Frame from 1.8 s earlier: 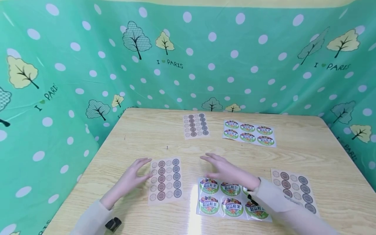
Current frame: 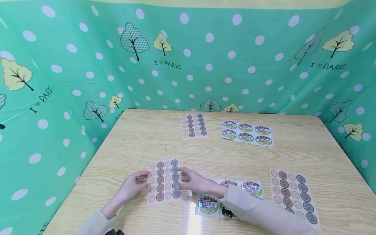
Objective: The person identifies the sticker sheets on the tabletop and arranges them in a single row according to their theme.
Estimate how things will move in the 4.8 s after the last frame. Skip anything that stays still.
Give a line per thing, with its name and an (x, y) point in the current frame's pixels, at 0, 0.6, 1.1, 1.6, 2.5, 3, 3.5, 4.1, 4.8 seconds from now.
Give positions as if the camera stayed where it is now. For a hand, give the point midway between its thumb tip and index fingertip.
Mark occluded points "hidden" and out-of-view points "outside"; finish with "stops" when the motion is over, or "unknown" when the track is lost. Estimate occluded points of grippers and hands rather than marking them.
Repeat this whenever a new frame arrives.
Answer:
brown round-sticker sheet: (164, 181) (164, 181) (163, 181) (162, 180) (155, 168) (148, 162) (142, 158) (139, 155) (138, 154)
left hand: (146, 181) (146, 176) (143, 174) (144, 174) (136, 163) (131, 157) (125, 152) (122, 152) (121, 151)

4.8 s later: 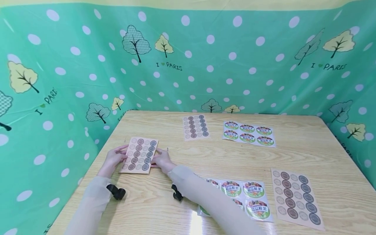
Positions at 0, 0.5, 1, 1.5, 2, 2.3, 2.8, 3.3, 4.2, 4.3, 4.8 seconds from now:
left hand: (123, 152) (123, 153) (123, 153) (122, 154) (129, 146) (140, 142) (157, 138) (169, 137) (182, 132) stops
right hand: (150, 156) (149, 156) (148, 157) (148, 157) (153, 155) (166, 148) (183, 141) (194, 138) (207, 130) stops

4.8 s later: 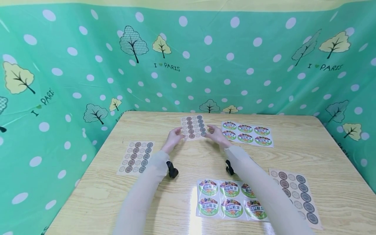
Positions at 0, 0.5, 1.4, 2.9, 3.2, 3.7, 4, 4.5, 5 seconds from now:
brown round-sticker sheet: (193, 127) (193, 127) (194, 127) (197, 132) (198, 134) (196, 137) (194, 139) (191, 143) (185, 147)
left hand: (181, 132) (181, 130) (183, 132) (182, 136) (182, 138) (180, 140) (178, 142) (173, 146) (168, 150)
right hand: (204, 130) (203, 130) (202, 131) (208, 131) (209, 133) (209, 137) (207, 141) (204, 146) (199, 150)

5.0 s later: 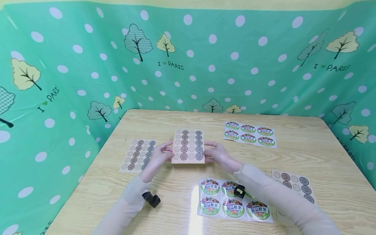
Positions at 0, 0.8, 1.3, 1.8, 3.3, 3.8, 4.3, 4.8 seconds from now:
brown round-sticker sheet: (188, 146) (178, 152) (173, 154) (170, 156) (168, 155) stops
left hand: (171, 149) (160, 155) (156, 157) (153, 158) (151, 159) stops
right hand: (202, 150) (191, 155) (186, 158) (182, 159) (179, 161) stops

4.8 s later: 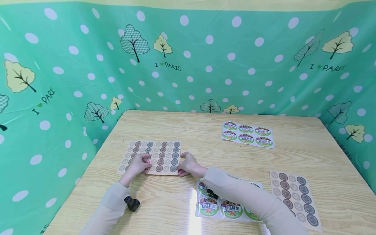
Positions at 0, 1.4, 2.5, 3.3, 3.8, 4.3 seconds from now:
left hand: (147, 161) (163, 158) (193, 159) (218, 159) (231, 158) (247, 163)
right hand: (176, 164) (192, 166) (227, 163) (255, 163) (278, 167) (292, 171)

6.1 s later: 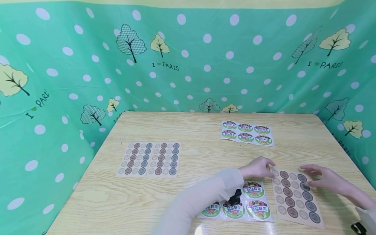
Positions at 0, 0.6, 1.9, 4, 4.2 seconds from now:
brown round-sticker sheet: (295, 196) (295, 196) (296, 196) (290, 185) (290, 182)
left hand: (276, 173) (273, 173) (274, 176) (270, 161) (268, 159)

